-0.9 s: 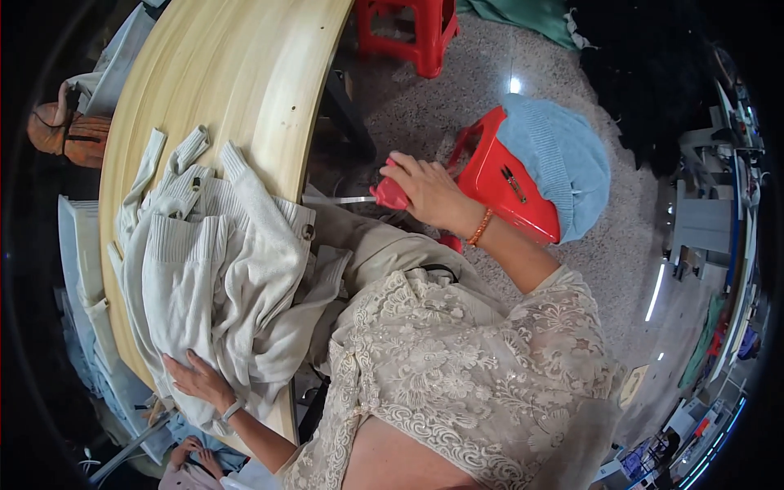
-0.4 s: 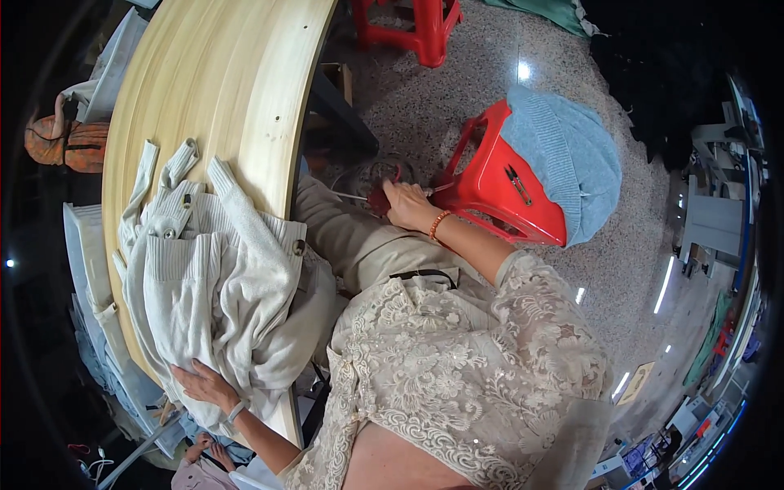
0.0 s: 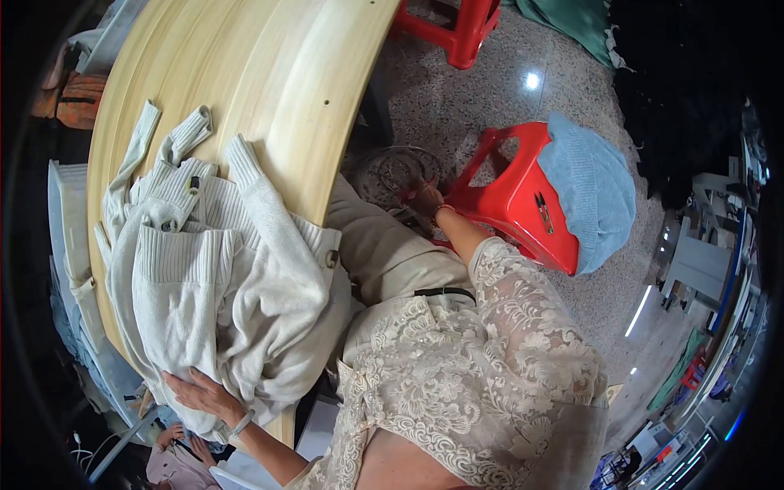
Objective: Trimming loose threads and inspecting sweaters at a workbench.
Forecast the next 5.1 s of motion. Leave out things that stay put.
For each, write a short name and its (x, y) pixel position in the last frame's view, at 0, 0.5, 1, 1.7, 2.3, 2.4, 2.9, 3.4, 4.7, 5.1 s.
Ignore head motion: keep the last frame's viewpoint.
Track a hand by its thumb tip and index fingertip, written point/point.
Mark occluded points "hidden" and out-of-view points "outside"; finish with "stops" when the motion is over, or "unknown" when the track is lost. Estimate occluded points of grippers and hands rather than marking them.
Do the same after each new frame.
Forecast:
red drink carton with straw: (410, 194) (392, 190) hidden hidden hidden hidden hidden hidden hidden hidden
cream buttoned knit cardigan: (202, 294) (202, 294) (202, 294) (200, 321) (201, 355) (205, 334) (197, 314) (190, 347) (184, 337) (182, 336)
left hand: (189, 374)/(163, 375) (194, 383)/(167, 383) (200, 383)/(173, 385) (195, 408)/(180, 407) (233, 457)/(224, 452) (225, 435)/(217, 430) (205, 420)/(199, 418) (210, 423)/(205, 422) (190, 400)/(188, 384) (202, 398)/(195, 390)
right hand: (396, 196)/(404, 185) (394, 190)/(397, 182) (418, 182)/(412, 177) (145, 266)/(135, 253) (236, 265)/(237, 257) (256, 227)/(257, 219) (185, 186)/(172, 185) (214, 418)/(202, 413) (198, 382)/(181, 387) (201, 395)/(189, 397)

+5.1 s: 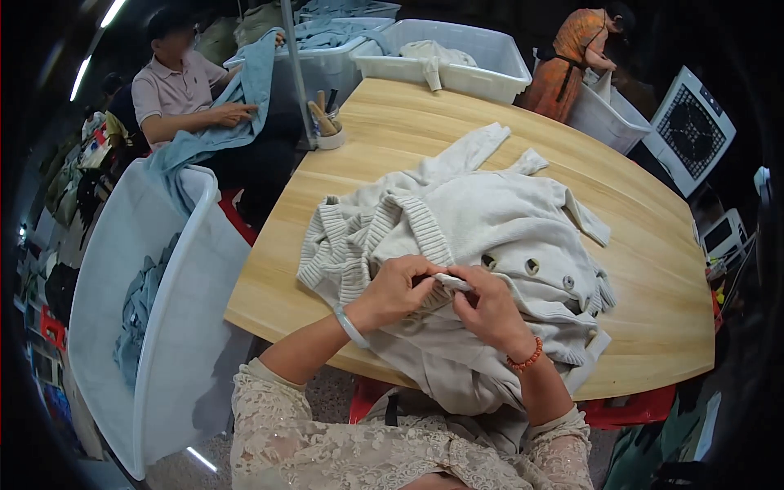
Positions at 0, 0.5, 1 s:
cream buttoned knit cardigan: (480, 263) (488, 276) (494, 273)
left hand: (431, 279)/(441, 273) (404, 257)/(411, 252) (476, 276)/(476, 263)
right hand: (457, 293)/(450, 272) (475, 297)/(476, 286) (477, 304)/(480, 295)

